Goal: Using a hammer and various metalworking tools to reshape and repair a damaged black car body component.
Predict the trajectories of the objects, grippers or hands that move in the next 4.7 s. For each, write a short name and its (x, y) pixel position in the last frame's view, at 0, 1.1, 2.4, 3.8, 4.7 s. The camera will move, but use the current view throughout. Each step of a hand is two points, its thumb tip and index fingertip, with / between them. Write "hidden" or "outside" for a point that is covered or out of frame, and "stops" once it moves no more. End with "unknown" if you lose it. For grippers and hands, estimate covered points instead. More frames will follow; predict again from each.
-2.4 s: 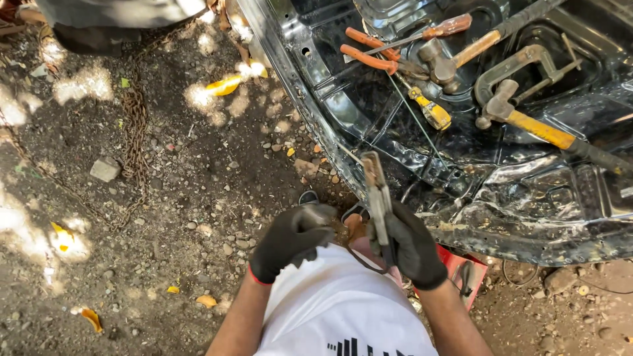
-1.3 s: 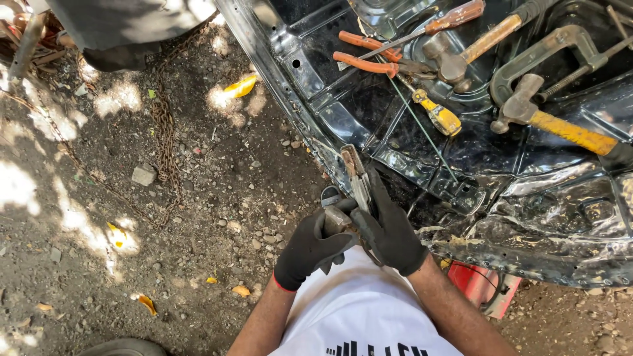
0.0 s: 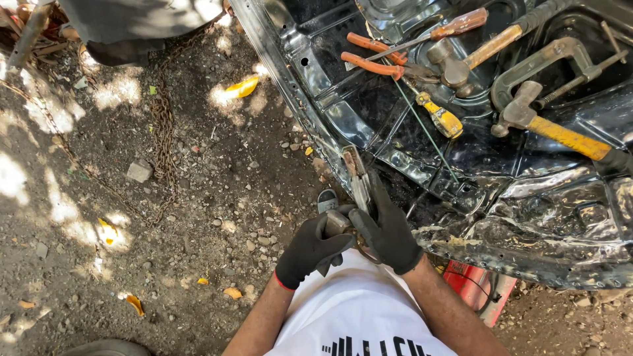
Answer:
grey welding electrode holder with cable: (360, 188) (357, 186) (336, 200) (349, 185) (352, 195)
small grey metal hand tool: (335, 223) (336, 221) (304, 221) (314, 212) (325, 210)
left hand: (348, 238)/(351, 210) (350, 235)/(351, 218) (318, 234)/(326, 221) (327, 224)/(329, 221) (337, 230)/(335, 234)
right hand: (355, 214)/(370, 171) (351, 211)/(369, 168) (345, 228)/(354, 178) (345, 213)/(355, 181) (340, 215)/(349, 188)

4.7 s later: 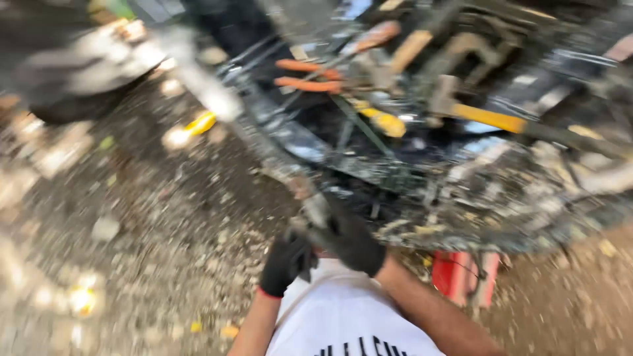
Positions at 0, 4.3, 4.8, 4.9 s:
grey welding electrode holder with cable: (315, 208) hidden hidden (351, 269)
right hand: (306, 230)/(311, 201) outside (605, 183)/outside (603, 175)/outside

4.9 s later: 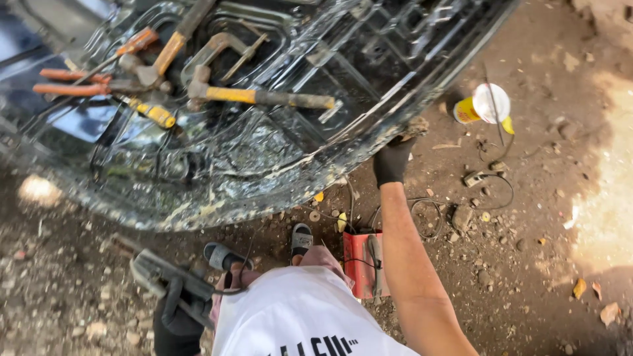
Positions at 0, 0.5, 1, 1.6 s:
grey welding electrode holder with cable: (163, 277) (157, 284) (153, 289) (160, 294)
rusty welding ground clamp: (411, 132) (382, 178) (335, 213) (321, 221)
left hand: (175, 282)/(187, 268) (168, 289)/(180, 271) (171, 296)/(179, 279) (176, 300)/(183, 286)
right hand: (382, 142)/(406, 127) (394, 196)/(371, 183) (348, 237)/(317, 209) (334, 231)/(318, 236)

